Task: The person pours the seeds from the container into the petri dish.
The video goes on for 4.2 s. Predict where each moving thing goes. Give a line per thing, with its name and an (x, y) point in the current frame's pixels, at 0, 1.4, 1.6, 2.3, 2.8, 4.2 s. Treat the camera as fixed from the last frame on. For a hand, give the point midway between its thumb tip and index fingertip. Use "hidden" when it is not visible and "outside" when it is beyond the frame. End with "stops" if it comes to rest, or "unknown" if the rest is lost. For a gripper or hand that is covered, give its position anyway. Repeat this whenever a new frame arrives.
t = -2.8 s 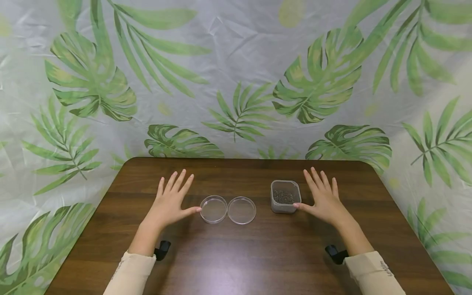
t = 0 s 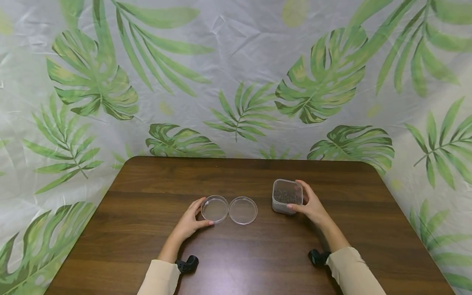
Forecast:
square clear plastic seed container: (288, 196) (271, 189) (266, 188) (250, 189) (241, 191) (233, 194)
right hand: (295, 192) (277, 185) (272, 185) (256, 187) (246, 190) (235, 194)

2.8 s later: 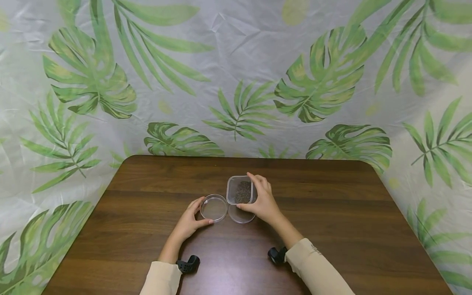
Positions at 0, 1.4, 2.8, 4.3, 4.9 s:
square clear plastic seed container: (240, 190) (232, 193) (227, 193) stops
right hand: (245, 189) (234, 193) (228, 192) stops

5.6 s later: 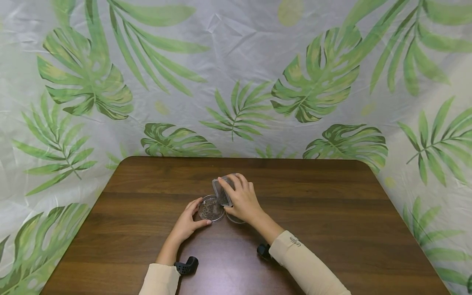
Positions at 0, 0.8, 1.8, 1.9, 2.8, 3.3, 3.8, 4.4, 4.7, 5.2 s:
square clear plastic seed container: (223, 191) (228, 190) (233, 187) (235, 186) (240, 184) (248, 182) (260, 182) (273, 183) (279, 185) (283, 187)
right hand: (225, 192) (231, 189) (240, 184) (241, 183) (248, 180) (256, 179) (268, 179) (281, 181) (286, 182) (291, 185)

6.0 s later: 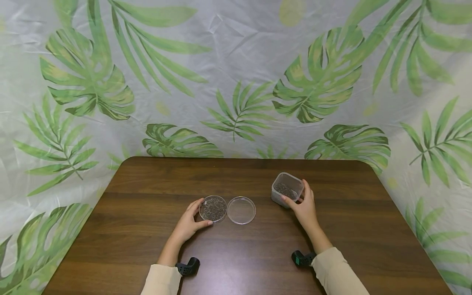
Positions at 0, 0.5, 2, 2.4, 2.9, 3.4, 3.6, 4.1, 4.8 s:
right hand: (295, 187) (297, 187) (273, 190) (260, 196) (253, 201) (249, 206) stops

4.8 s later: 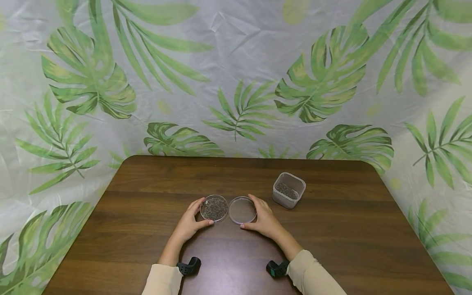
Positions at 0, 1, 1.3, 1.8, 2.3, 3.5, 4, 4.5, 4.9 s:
round clear petri dish lid: (243, 210) (240, 208) (238, 206) (234, 205) (231, 204) (221, 204) (218, 205) (216, 206) (215, 207)
right hand: (247, 208) (243, 203) (241, 202) (236, 201) (233, 200) (224, 202) (222, 204) stops

